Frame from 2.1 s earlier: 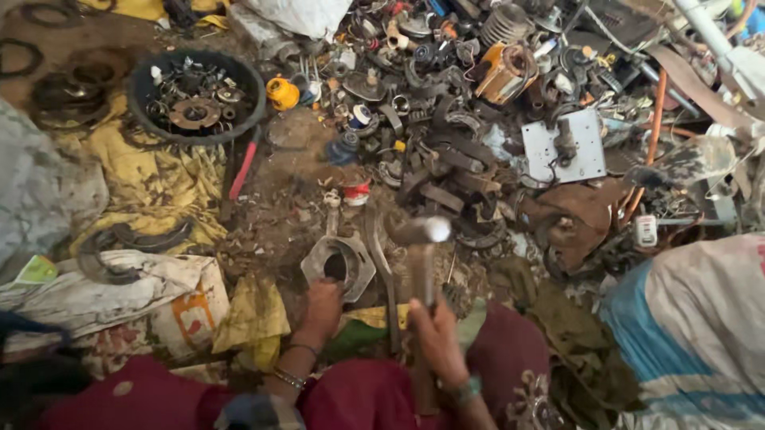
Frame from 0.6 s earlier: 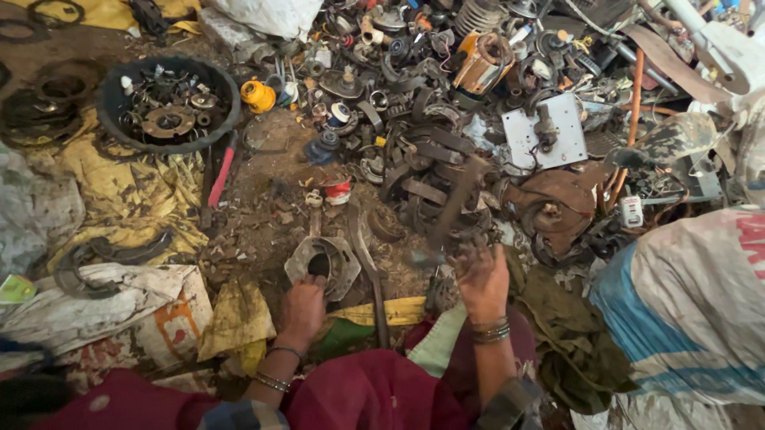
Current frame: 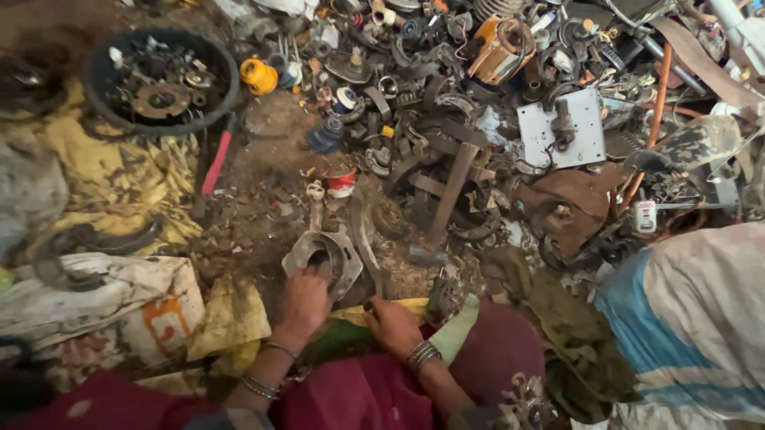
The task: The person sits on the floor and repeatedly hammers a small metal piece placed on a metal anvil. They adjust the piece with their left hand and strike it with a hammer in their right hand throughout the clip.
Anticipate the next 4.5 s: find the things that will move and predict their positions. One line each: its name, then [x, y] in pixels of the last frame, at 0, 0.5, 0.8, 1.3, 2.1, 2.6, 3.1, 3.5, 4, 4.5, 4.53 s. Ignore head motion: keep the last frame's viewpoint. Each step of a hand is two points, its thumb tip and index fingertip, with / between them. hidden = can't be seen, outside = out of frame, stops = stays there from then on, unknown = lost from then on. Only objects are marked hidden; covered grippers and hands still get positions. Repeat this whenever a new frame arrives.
long curved metal blade: [372, 265] [372, 265] [372, 265] [372, 265] [373, 269] [380, 262] [377, 250] [409, 235] [382, 233] [387, 261] [391, 254]
small curved metal brake shoe: [329, 253] [344, 257] [368, 257] [363, 267] [331, 265] [331, 264] [330, 264] [328, 263] [321, 260] [313, 260] [312, 262]
left hand: [334, 291]/[324, 268] [350, 273]/[336, 258] [374, 284]/[367, 262] [348, 281]/[356, 243] [313, 275]/[314, 266] [315, 271]/[314, 272] [318, 264]/[313, 271] [315, 268]/[314, 274] [308, 272]/[308, 276] [293, 276]/[294, 279] [293, 275]/[294, 279]
right hand: [369, 316]/[373, 305] [376, 280]/[372, 270] [379, 280]/[376, 265] [369, 294]/[372, 275] [375, 316]/[395, 298] [384, 300]/[386, 302] [380, 315]/[384, 316] [396, 326]/[394, 323] [393, 317]/[390, 319] [394, 320]/[389, 339] [398, 318]/[392, 336]

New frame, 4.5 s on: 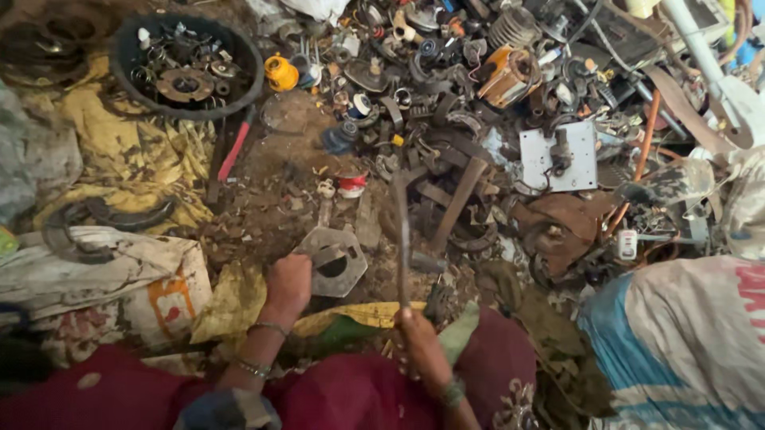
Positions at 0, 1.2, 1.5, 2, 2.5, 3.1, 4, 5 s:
long curved metal blade: [403, 253] [459, 252] [398, 247] [386, 270] [367, 267] [373, 278] [497, 236] [422, 246]
small curved metal brake shoe: [324, 256] [339, 261] [334, 260] [337, 263] [329, 262] [336, 266] stops
left hand: [305, 267]/[305, 271] [321, 270]/[320, 275] [313, 271]/[312, 276] [315, 270]/[315, 272] [314, 265]/[312, 269] [320, 269]/[317, 272] [316, 271]/[315, 274] [324, 280]/[326, 276]
right hand: [407, 314]/[399, 332] [412, 312]/[406, 312] [404, 308]/[402, 308] [390, 319]/[388, 320] [379, 314]/[378, 317] [389, 324]/[388, 319] [436, 306]/[426, 309] [411, 318]/[403, 331]

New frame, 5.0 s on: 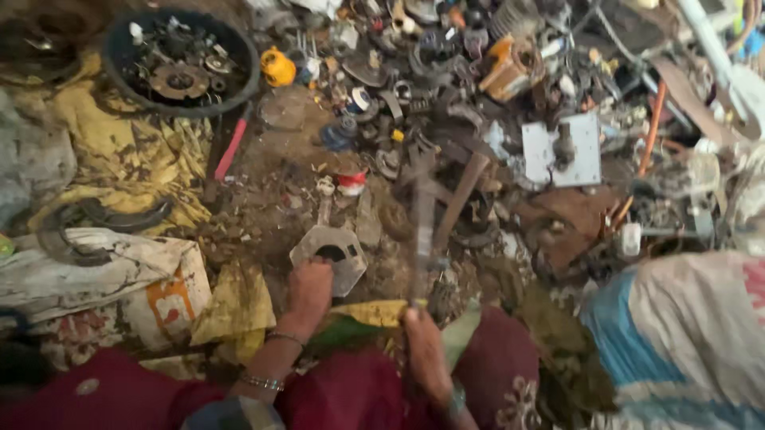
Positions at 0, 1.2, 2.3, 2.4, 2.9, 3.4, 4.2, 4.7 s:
long curved metal blade: [422, 245] [438, 231] [424, 230] [487, 246] [501, 244] [440, 230] [379, 262] [390, 249]
right hand: [412, 318]/[404, 331] [416, 301]/[406, 314] [408, 301]/[402, 308] [419, 300]/[411, 307] [422, 301]/[415, 309] [410, 303]/[405, 309] [383, 314]/[384, 308] [395, 318]/[393, 309]

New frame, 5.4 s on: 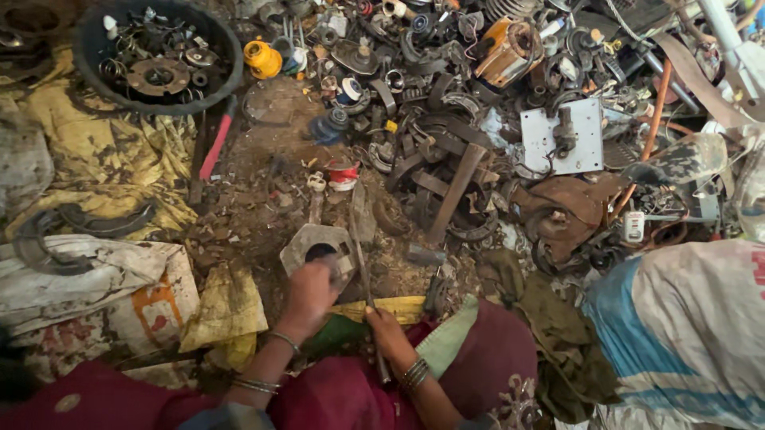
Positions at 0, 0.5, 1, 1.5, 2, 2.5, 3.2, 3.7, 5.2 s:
long curved metal blade: [363, 272] [364, 273] [363, 271] [364, 271] [374, 273] [379, 281] [405, 261] [387, 277] [486, 267]
small curved metal brake shoe: [338, 268] [312, 242] [301, 232] [328, 237] [337, 241] [336, 247] [328, 238] [329, 244] [335, 247]
left hand: [342, 278]/[335, 257] [318, 244]/[308, 221] [267, 226]/[260, 218] [306, 239]/[311, 232] [332, 246]/[330, 236] [335, 250]/[336, 238] [327, 245]/[318, 239] [330, 249]/[320, 242] [330, 251]/[316, 245]
right hand: [368, 308]/[366, 322] [367, 308]/[364, 321] [366, 309]/[366, 322] [370, 307]/[364, 320] [366, 320]/[368, 322] [382, 327]/[380, 341] [402, 319]/[395, 326] [387, 320]/[384, 322] [416, 324]/[406, 314]

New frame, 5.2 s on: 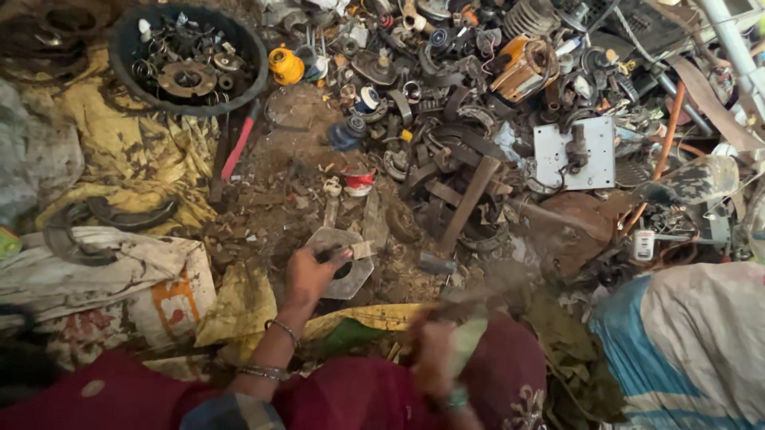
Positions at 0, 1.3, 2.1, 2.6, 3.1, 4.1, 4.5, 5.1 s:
long curved metal blade: [502, 277] [398, 285] [385, 275] [383, 267] [401, 254] [374, 263] [379, 267] [388, 256]
left hand: [347, 256]/[333, 249] [343, 254]/[332, 250] [349, 300]/[352, 283] [349, 301]/[347, 296] [349, 301]/[350, 294] [340, 286]/[344, 288] stops
right hand: [431, 331]/[420, 320] [393, 326]/[390, 343] [385, 321]/[377, 326] [380, 313]/[385, 313] [383, 311]/[389, 310] [373, 304]/[381, 307] [378, 304]/[383, 308] [381, 307]/[385, 310]

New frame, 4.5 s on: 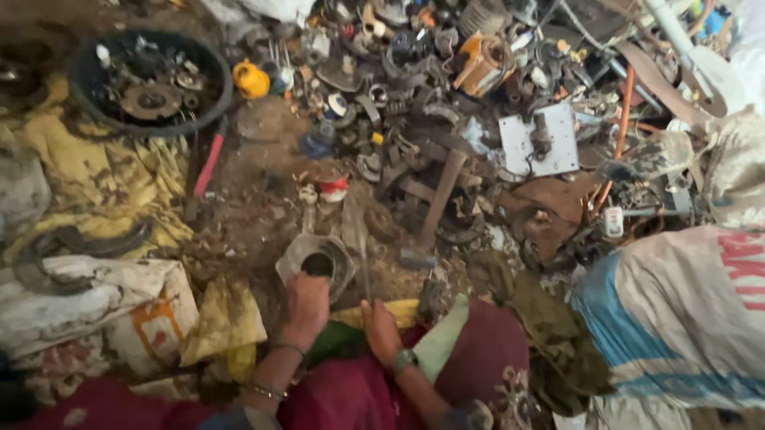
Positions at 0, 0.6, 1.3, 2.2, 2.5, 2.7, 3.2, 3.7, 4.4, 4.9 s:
long curved metal blade: [362, 263] [369, 251] [352, 259] [366, 255] [363, 256] [386, 248] [357, 257] [386, 240] [379, 244] [370, 247]

